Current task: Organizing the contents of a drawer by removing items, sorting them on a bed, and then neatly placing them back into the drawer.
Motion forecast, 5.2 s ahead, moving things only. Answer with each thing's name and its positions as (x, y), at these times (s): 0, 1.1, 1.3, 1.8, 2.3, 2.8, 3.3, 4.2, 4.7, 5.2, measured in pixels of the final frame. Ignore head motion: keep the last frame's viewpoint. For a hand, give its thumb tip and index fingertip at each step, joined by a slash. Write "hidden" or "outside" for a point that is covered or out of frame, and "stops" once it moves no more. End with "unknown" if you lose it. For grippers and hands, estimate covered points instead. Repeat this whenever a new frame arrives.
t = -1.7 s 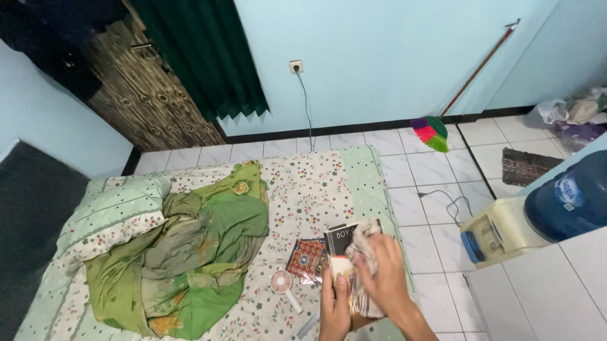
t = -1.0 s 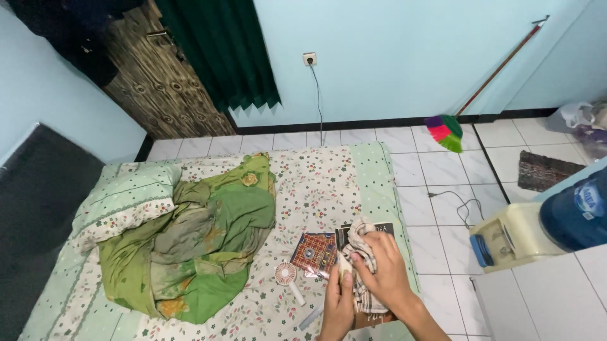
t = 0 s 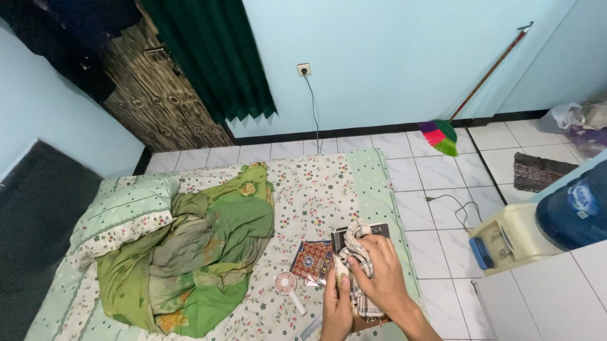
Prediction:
left hand: (344, 276)/(335, 264) (343, 274)/(347, 258) (343, 274)/(349, 260) (344, 271)/(351, 258) (343, 270)/(350, 256) (343, 269)/(346, 255) (341, 269)/(349, 257) stops
right hand: (351, 259)/(355, 240) (350, 257)/(356, 239) (351, 256)/(356, 239) (357, 248)/(365, 232) (357, 247)/(365, 231) (355, 248)/(364, 232) (348, 259)/(351, 241) (343, 260)/(347, 243) (352, 247)/(360, 230) (353, 248)/(361, 229)

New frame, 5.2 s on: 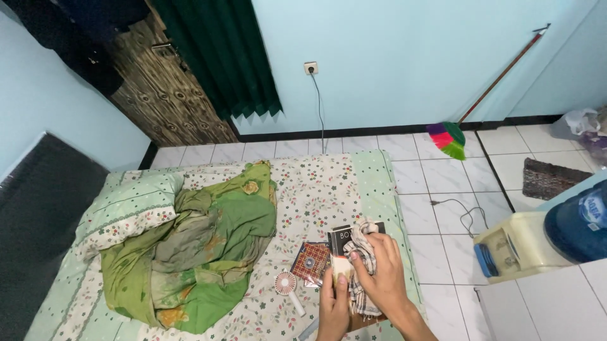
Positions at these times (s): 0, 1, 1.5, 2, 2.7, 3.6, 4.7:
Boy Candra paperback novel: (358, 276) (361, 276) (359, 271) (360, 279) (345, 284) (347, 292) outside
striped wiping cloth: (362, 258) (363, 258) (347, 260) (343, 257) (355, 250) (408, 276) outside
left hand: (342, 275)/(350, 265) (343, 275)/(352, 266) (338, 278)/(333, 261) (338, 278)/(347, 266) (326, 283)/(337, 272) (328, 276)/(333, 276) outside
right hand: (353, 254)/(362, 235) (356, 255)/(365, 237) (340, 269)/(345, 251) (336, 268)/(339, 252) (346, 261)/(354, 243) (405, 257)/(401, 251) outside

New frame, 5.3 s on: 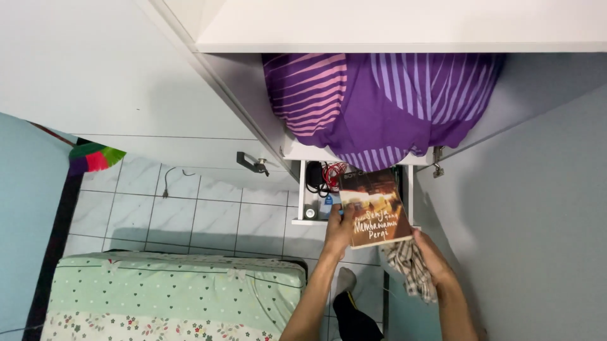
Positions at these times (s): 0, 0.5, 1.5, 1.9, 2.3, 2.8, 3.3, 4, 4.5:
Boy Candra paperback novel: (375, 208) (372, 198) (358, 184) (357, 176) (361, 176) (357, 173) (351, 176) (347, 173) (347, 172)
striped wiping cloth: (411, 267) (411, 246) (390, 224) (385, 210) (386, 210) (381, 204) (380, 205) (374, 205) (400, 201)
left hand: (350, 203)/(353, 206) (349, 189)/(349, 196) (326, 184)/(325, 176) (338, 187)/(331, 172) (337, 190)/(333, 179) (344, 204)/(330, 179) (350, 190)/(335, 168) (327, 186)/(328, 175) (334, 190)/(328, 175)
right hand: (399, 217)/(397, 222) (394, 207)/(389, 210) (378, 187)/(376, 186) (377, 172)/(376, 170) (386, 173)/(382, 170) (380, 173)/(380, 180) (370, 172)/(376, 180) (367, 183)/(371, 185) (369, 179)/(371, 190)

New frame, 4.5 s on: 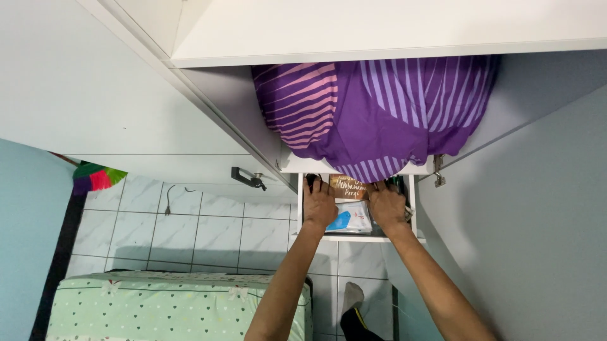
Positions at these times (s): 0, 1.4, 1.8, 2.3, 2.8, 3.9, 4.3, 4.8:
striped wiping cloth: (404, 215) (404, 215) (394, 223) (380, 234) (365, 247) outside outside outside
left hand: (336, 205)/(330, 190) (339, 207)/(335, 198) (343, 195)/(338, 182) (345, 201)/(338, 186) (342, 223)/(341, 221) outside outside outside
right hand: (371, 194)/(374, 204) (367, 200)/(365, 190) (367, 201)/(369, 196) (375, 203)/(377, 196) (361, 222)/(362, 217) outside outside outside

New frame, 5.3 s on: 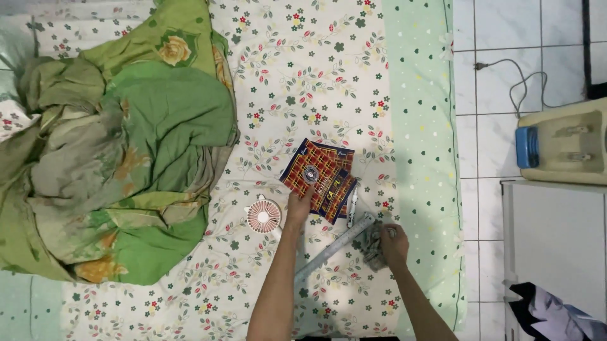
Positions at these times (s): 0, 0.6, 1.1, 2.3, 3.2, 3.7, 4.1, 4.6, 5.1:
striped wiping cloth: (371, 246) (365, 246) outside outside outside outside outside outside outside
red plaid notebooks: (319, 178) (373, 266) outside outside outside outside outside outside outside
left hand: (310, 187)/(306, 194) (351, 268)/(348, 291) outside outside outside outside outside outside outside
right hand: (384, 228)/(386, 225) (364, 238)/(353, 224) outside outside outside outside outside outside outside

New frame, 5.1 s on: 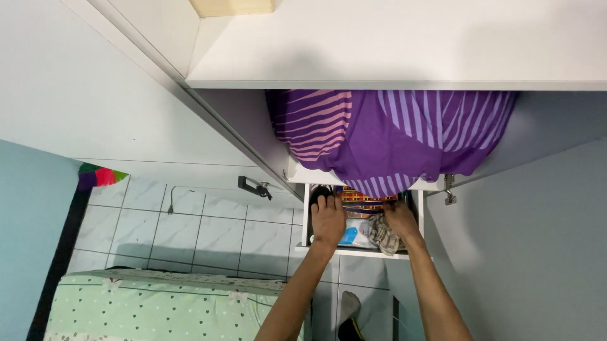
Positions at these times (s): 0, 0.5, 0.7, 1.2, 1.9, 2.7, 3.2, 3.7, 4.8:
striped wiping cloth: (382, 235) (389, 253) (391, 257) (313, 301) outside outside outside outside (364, 288)
metal ruler: outside outside outside outside outside outside outside outside (304, 294)
left hand: (343, 211)/(337, 198) (351, 215)/(342, 201) (353, 220)/(342, 206) (272, 301)/(277, 310) outside outside outside outside (303, 322)/(295, 297)
right hand: (381, 204)/(383, 213) (383, 220)/(394, 209) (384, 224)/(393, 224) (307, 279)/(307, 273) outside outside outside outside (357, 290)/(367, 278)

